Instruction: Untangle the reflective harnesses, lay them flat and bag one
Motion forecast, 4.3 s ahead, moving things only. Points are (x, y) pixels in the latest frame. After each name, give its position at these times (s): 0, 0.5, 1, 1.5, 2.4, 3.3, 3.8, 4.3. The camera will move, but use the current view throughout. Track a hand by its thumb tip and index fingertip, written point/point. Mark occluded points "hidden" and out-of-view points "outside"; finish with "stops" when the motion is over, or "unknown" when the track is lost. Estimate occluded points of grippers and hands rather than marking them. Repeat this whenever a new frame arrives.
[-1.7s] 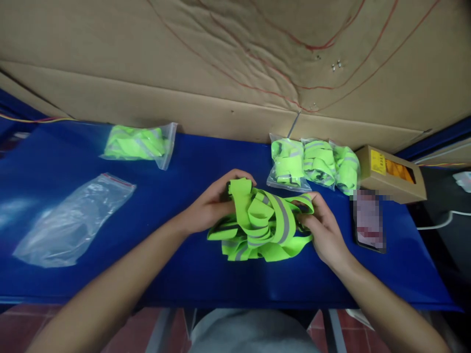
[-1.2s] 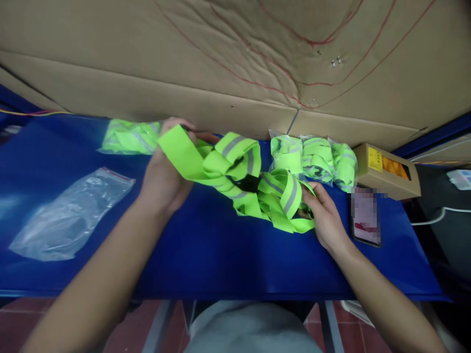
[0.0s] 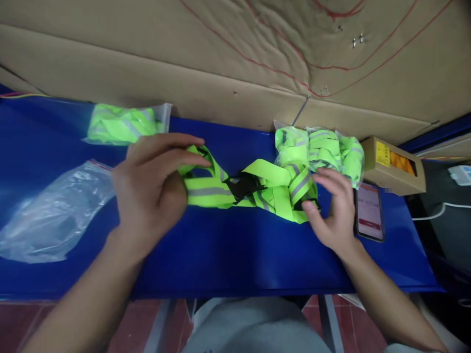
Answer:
neon green reflective harness with black buckle: (247, 188) (249, 188) (242, 208) (245, 206) (245, 196) (264, 236) (264, 227) (263, 218)
left hand: (172, 166)/(206, 160) (253, 208)/(251, 182) unknown
right hand: (303, 202)/(310, 178) (278, 213)/(270, 197) (292, 219)/(281, 221) (266, 248)/(260, 216) (286, 218)/(284, 202) (299, 210)/(297, 195) (321, 181)/(321, 192) (296, 228)/(284, 208)

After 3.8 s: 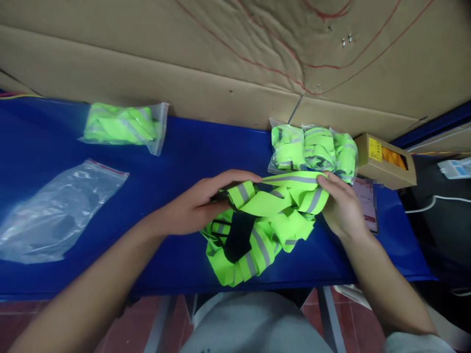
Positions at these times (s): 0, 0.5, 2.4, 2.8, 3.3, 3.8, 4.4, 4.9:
neon green reflective harness with black buckle: (261, 221) (261, 212) (231, 167) (244, 175) (242, 177) (238, 201) (239, 204) (234, 198)
left hand: (236, 202)/(260, 181) (211, 181)/(227, 143) unknown
right hand: (315, 175)/(316, 186) (293, 220)/(281, 202) (311, 179)/(309, 179) (303, 191)/(300, 187) (307, 192)/(295, 179) (278, 214)/(286, 210) (281, 222)/(278, 208) (300, 213)/(283, 212)

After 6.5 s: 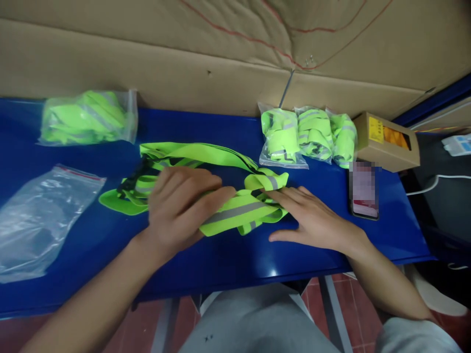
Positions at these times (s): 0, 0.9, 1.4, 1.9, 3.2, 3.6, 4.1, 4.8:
neon green reflective harness with black buckle: (210, 188) (212, 186) (230, 190) (240, 198) (215, 175) (223, 192) (215, 207) (229, 217)
left hand: (230, 206)/(236, 198) (260, 233)/(254, 208) (248, 254)/(258, 250) (255, 241)/(247, 261) (110, 129)/(117, 144) (164, 128)/(170, 155) (192, 170)/(211, 199) (178, 177)/(191, 166)
right hand: (269, 240)/(260, 194) (272, 211)/(281, 168) (293, 210)/(295, 153) (304, 183)/(267, 179) (318, 177)/(338, 170) (300, 195)/(294, 181) (262, 240)/(253, 215) (293, 228)/(286, 210)

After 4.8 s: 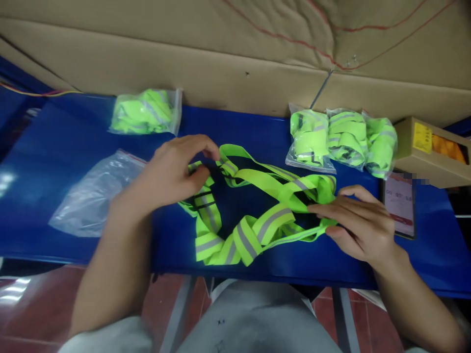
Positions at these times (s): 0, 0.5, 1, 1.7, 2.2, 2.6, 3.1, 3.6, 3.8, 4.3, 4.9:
neon green reflective harness with black buckle: (254, 211) (263, 210) (285, 240) (298, 237) (296, 237) (298, 239) (297, 238) (298, 234) (298, 233) (296, 228) (296, 229)
left hand: (212, 168)/(223, 160) (223, 167)/(224, 163) (259, 202)/(266, 180) (264, 205)/(268, 185) (261, 202)/(264, 179) (264, 205)/(266, 182) (266, 202)/(267, 181) (263, 197)/(266, 187) (261, 195)/(263, 186) (253, 186)/(255, 172) (258, 194)/(258, 161)
right hand: (317, 230)/(311, 212) (313, 200)/(306, 193) (283, 188)/(268, 188) (272, 212)/(271, 177) (273, 211)/(277, 170) (273, 213)/(273, 174) (277, 211)/(279, 174) (277, 208)/(281, 173) (278, 207)/(283, 170) (282, 198)/(292, 160) (281, 199)/(292, 160)

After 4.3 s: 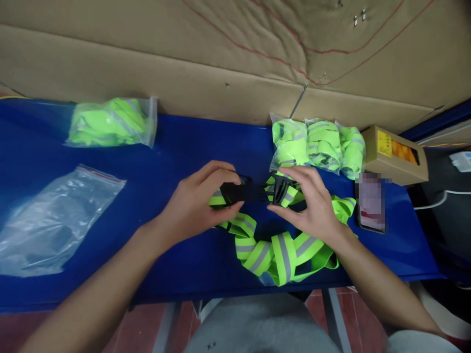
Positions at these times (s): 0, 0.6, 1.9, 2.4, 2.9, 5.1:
neon green reflective harness with black buckle: (283, 238) (284, 239) (268, 211) (264, 218) (256, 228) (140, 85)
left hand: (239, 198)/(240, 184) (244, 206)/(243, 173) (154, 125)/(179, 127) unknown
right hand: (269, 208)/(276, 171) (268, 210)/(275, 171) (355, 155)/(311, 150) unknown

